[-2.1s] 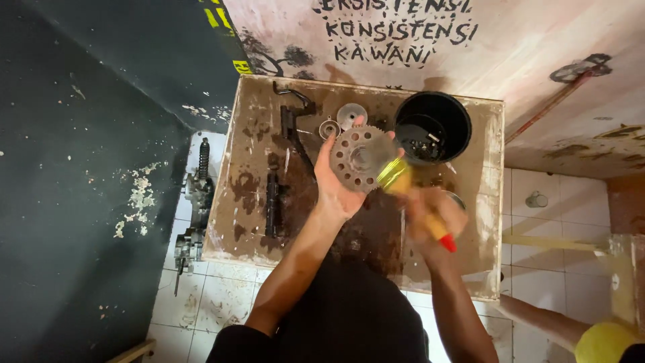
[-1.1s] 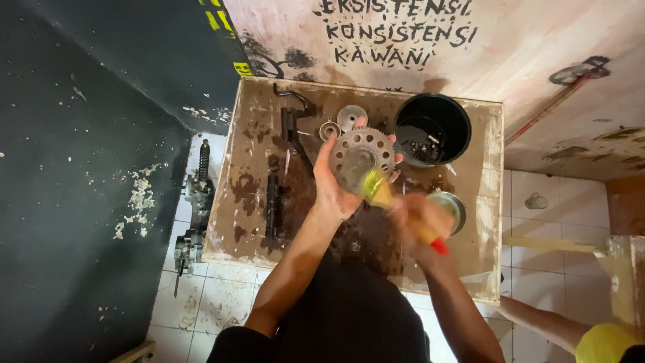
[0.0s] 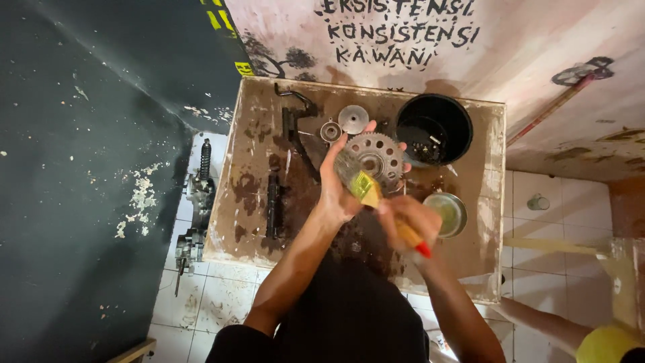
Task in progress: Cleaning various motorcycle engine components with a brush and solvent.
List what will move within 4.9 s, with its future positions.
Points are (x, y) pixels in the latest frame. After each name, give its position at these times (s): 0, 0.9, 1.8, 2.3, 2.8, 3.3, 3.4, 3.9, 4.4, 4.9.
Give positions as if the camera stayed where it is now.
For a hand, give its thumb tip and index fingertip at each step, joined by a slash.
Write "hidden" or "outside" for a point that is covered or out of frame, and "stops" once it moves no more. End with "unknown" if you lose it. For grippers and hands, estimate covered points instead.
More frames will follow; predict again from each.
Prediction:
wooden paintbrush with red tip: (379, 204) (388, 219) (388, 219) (411, 200) (422, 194) (383, 216) (411, 199) (381, 213) (412, 185) (393, 205)
left hand: (341, 134)/(376, 122) (331, 130)/(365, 113) (334, 130)/(367, 115) (337, 132)/(370, 117) (334, 133)/(368, 117) (337, 134)/(370, 117) (338, 135)/(371, 120) (341, 137)/(377, 122) stops
right hand: (392, 203)/(394, 208) (407, 209)/(407, 211) (432, 191)/(432, 194) (432, 192)/(430, 197) (405, 206)/(407, 206) (395, 213)/(398, 213) (403, 206)/(405, 207) (395, 207)/(396, 207) (411, 194)/(414, 193) (398, 201)/(399, 205)

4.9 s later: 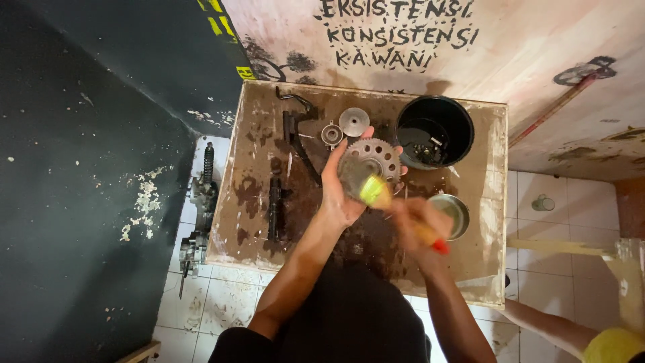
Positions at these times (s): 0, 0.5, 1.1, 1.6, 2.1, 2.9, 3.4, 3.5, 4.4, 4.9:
wooden paintbrush with red tip: (392, 205) (391, 201) (393, 202) (422, 190) (390, 212) (388, 215) (416, 189) (387, 215) (408, 200) (422, 216)
left hand: (343, 141)/(376, 125) (346, 142)/(378, 128) (347, 141)/(379, 128) (336, 136)/(366, 121) (341, 134)/(368, 114) (336, 135)/(363, 113) (334, 136)/(364, 117) (335, 135)/(365, 116) (343, 137)/(373, 129) (352, 148)/(357, 137)
right hand: (397, 201)/(398, 205) (406, 193)/(407, 198) (408, 195)/(407, 200) (412, 200)/(412, 201) (399, 210)/(397, 213) (412, 205)/(412, 208) (416, 197)/(417, 205) (405, 202)/(408, 210) (420, 198)/(421, 202) (442, 225)/(449, 226)

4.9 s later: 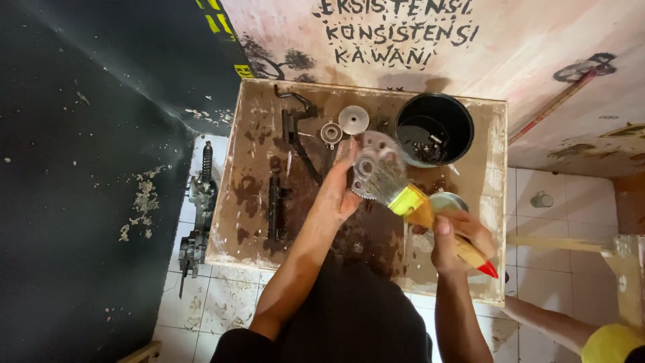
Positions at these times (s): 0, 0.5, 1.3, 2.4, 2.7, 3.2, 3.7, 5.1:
large perforated metal gear: (377, 165) (370, 161) (362, 160) (372, 173) (372, 170) (373, 169) (369, 164) (366, 167)
wooden paintbrush with red tip: (423, 215) (412, 214) (403, 223) (401, 202) (389, 209) (380, 215) (392, 207) (435, 194)
left hand: (352, 148)/(357, 136) (330, 135)/(373, 123) (328, 134)/(362, 118) (343, 138)/(383, 131) (345, 137)/(388, 130) (346, 137)/(383, 127) (337, 135)/(372, 120) (334, 136)/(370, 121)
right hand: (443, 224)/(450, 225) (417, 216)/(417, 220) (421, 215)/(418, 228) (418, 197)/(415, 206) (397, 210)/(398, 212) (395, 226)/(395, 216) (404, 211)/(406, 216) (448, 202)/(446, 203)

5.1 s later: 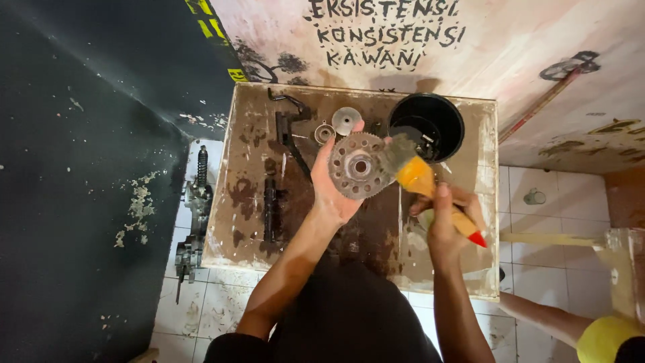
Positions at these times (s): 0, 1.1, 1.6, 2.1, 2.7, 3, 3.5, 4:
large perforated metal gear: (361, 165) (370, 168) (372, 167) (375, 168) (375, 164) (369, 156) (358, 156) (358, 154)
wooden paintbrush with red tip: (429, 190) (402, 195) (384, 222) (406, 190) (389, 204) (378, 215) (418, 204) (421, 199)
left hand: (328, 136)/(363, 120) (345, 136)/(382, 127) (345, 137)/(380, 124) (348, 135)/(382, 122) (347, 133)/(379, 117) (335, 130)/(367, 111) (323, 131)/(353, 112) (325, 130)/(354, 112)
right hand: (443, 197)/(441, 198) (415, 232)/(409, 222) (397, 212)/(398, 214) (418, 206)/(414, 197) (400, 200)/(402, 207) (398, 210)/(398, 212) (431, 204)/(419, 209) (436, 195)/(429, 199)

